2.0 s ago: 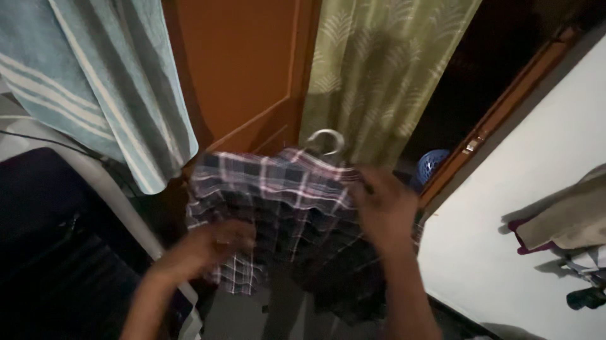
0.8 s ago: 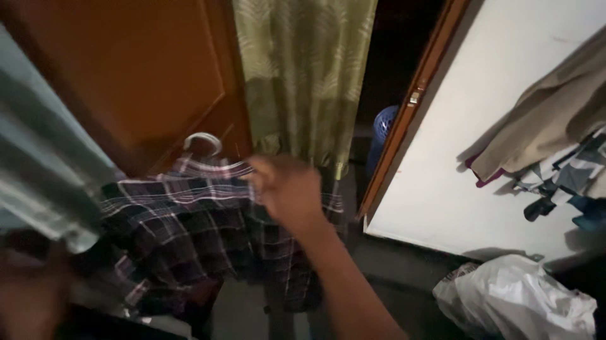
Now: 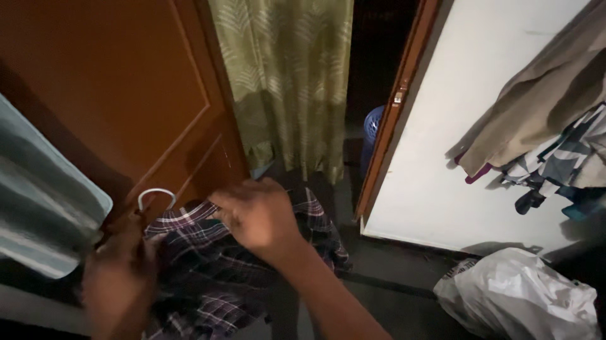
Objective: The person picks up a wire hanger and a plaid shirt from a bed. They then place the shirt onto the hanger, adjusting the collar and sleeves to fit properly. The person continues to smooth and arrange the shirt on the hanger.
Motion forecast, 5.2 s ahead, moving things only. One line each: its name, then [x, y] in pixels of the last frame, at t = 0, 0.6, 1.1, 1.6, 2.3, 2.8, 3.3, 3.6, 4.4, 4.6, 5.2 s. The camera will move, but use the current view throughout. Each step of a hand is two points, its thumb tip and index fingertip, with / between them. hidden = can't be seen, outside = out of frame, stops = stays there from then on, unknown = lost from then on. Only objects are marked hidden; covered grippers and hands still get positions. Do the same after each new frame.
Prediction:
dark plaid shirt: [218, 274] [206, 283] [188, 285] [165, 282] [139, 285] [118, 304] [111, 313] [96, 310] [111, 321] [132, 283] [115, 326]
white wire hanger: [161, 210] [152, 210] [75, 225] [38, 229] outside outside outside outside outside [5, 211] outside
left hand: [162, 238]/[137, 224] [115, 270]/[104, 263] [80, 289]/[67, 303] [20, 314]/[16, 313] outside outside outside outside outside [4, 283]/outside outside
right hand: [218, 215]/[217, 198] [241, 219]/[231, 195] [227, 254]/[216, 250] [248, 277]/[239, 267] [253, 223]/[262, 203] [251, 236]/[274, 209] [283, 226]/[278, 222] [171, 310]/[160, 299] [264, 240]/[258, 235] [129, 334]/[111, 320] [188, 269]/[187, 230]

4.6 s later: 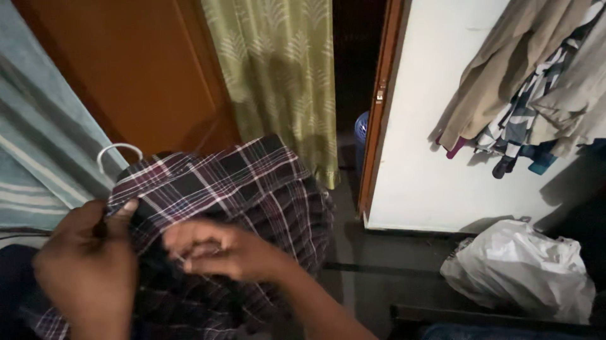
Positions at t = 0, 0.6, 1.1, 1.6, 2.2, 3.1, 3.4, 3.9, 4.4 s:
dark plaid shirt: [204, 217] [195, 248] [198, 243] [194, 271] [216, 252] [224, 241] [219, 237] [229, 246] [254, 250]
white wire hanger: [125, 161] [109, 172] [112, 165] [160, 182] [159, 169] [189, 159] [199, 159] [197, 170] [260, 163]
left hand: [126, 211]/[103, 218] [120, 216]/[96, 226] [125, 214]/[101, 223] [137, 225]/[123, 226] [219, 259]/[217, 251] [203, 269]/[200, 266] [129, 260]/[117, 251] [149, 242]/[134, 245] [207, 240]/[203, 246]
right hand: [205, 253]/[192, 243] [242, 206]/[236, 183] [269, 169]/[266, 150] [222, 201]/[231, 190] [238, 189]/[241, 188] [263, 179]/[258, 177] [264, 178]/[266, 175] [258, 178]/[260, 176] [218, 209]/[246, 222]

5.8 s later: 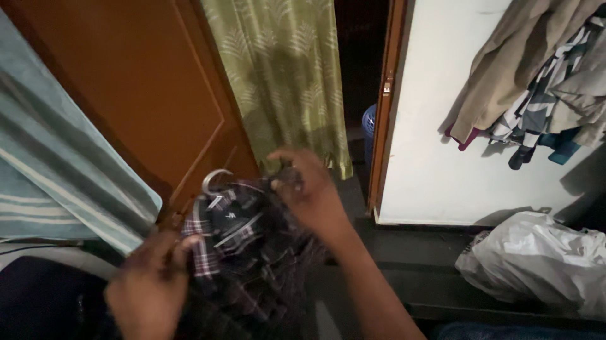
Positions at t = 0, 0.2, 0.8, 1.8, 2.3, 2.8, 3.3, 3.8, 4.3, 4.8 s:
dark plaid shirt: [241, 269] [247, 270] [228, 269] [224, 260] [233, 267] [235, 273] [242, 281] [235, 275] [231, 268] [253, 274]
white wire hanger: [217, 197] [202, 198] [177, 206] [161, 198] [179, 209] [184, 217] [210, 217] [230, 208] [233, 202] [218, 218]
left hand: [187, 242]/[178, 241] [177, 241]/[163, 242] [152, 253]/[131, 245] [135, 250]/[115, 248] [152, 253]/[139, 253] [156, 259]/[143, 256] [178, 255]/[159, 253] [154, 264]/[145, 272] [146, 278]/[137, 276] [221, 252]/[188, 236]
right hand: [280, 186]/[279, 162] [282, 183]/[277, 187] [276, 201]/[272, 202] [281, 189]/[276, 183] [295, 190]/[303, 163] [292, 182]/[310, 143] [249, 211]/[241, 204] [266, 194]/[263, 193] [274, 188]/[271, 188] [261, 201]/[256, 200]

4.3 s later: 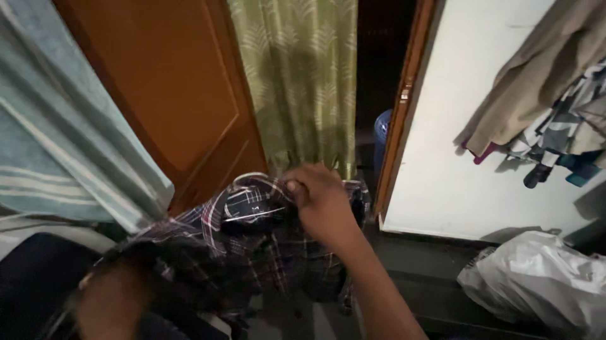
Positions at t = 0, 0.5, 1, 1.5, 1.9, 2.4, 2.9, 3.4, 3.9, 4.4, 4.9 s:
dark plaid shirt: [241, 260] [264, 267] [255, 276] [222, 249] [200, 239] [187, 237] [198, 218] [198, 209] [201, 209] [207, 209] [206, 212]
white wire hanger: [248, 194] [233, 208] [215, 203] [154, 167] [114, 165] [96, 150] [104, 120] [109, 113] [93, 94] [73, 92] [100, 102]
left hand: [154, 263]/[144, 260] [233, 243]/[201, 224] [227, 207]/[206, 191] [173, 168]/[149, 154] [136, 168]/[121, 153] [118, 152]/[108, 142] [129, 122]/[116, 104] [144, 115]/[128, 99] [129, 93]/[110, 68] [117, 101]/[91, 79] [134, 111]/[111, 86]
right hand: [290, 184]/[287, 183] [276, 195]/[272, 194] [256, 201]/[253, 193] [294, 171]/[306, 134] [293, 186]/[302, 143] [316, 236]/[315, 224] [301, 207]/[308, 184] [290, 187]/[282, 176] [255, 242]/[252, 231] [277, 242]/[274, 233] [262, 230]/[256, 227]

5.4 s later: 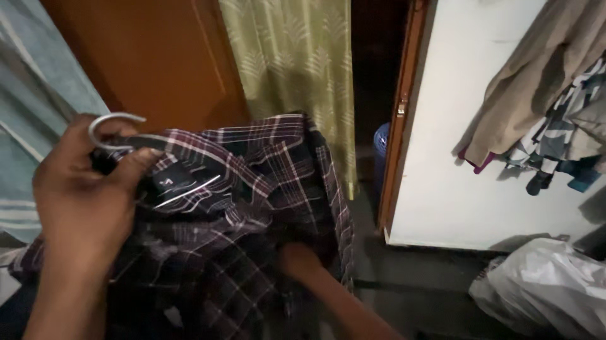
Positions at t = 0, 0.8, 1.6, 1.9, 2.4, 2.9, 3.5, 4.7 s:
dark plaid shirt: [218, 236] [230, 235] [232, 259] [237, 265] [266, 246] [262, 232] [259, 248] [228, 285]
white wire hanger: [123, 149] [159, 154] [200, 171] [204, 171] [241, 142] [244, 112] [229, 132] [195, 182]
left hand: [148, 152]/[135, 137] [187, 150]/[177, 135] [206, 180]/[204, 156] [218, 181]/[200, 159] [106, 248]/[129, 245] [228, 275]/[226, 255] [244, 279]/[255, 261] [204, 285]/[209, 264]
right hand: [264, 264]/[273, 261] [189, 301]/[181, 283] [247, 177]/[253, 136] [253, 179]/[257, 165] [282, 149]/[289, 149] [292, 121]/[299, 125] [279, 136]/[287, 141] [251, 179]/[259, 179]

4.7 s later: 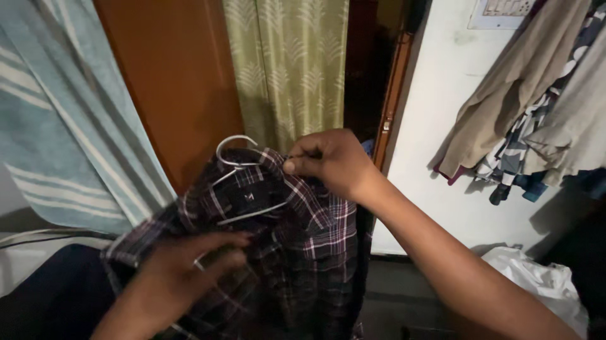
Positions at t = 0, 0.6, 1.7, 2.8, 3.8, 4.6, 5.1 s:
dark plaid shirt: [265, 260] [247, 301] [260, 300] outside hidden hidden hidden
white wire hanger: [239, 168] [220, 211] [242, 217] [192, 307] hidden hidden hidden
left hand: [238, 263]/[237, 247] [203, 236]/[182, 235] [237, 225]/[204, 202] [192, 323]/[172, 316] unknown
right hand: [289, 167]/[294, 168] [264, 205]/[269, 199] [256, 220]/[261, 215] [194, 295]/[193, 296] unknown

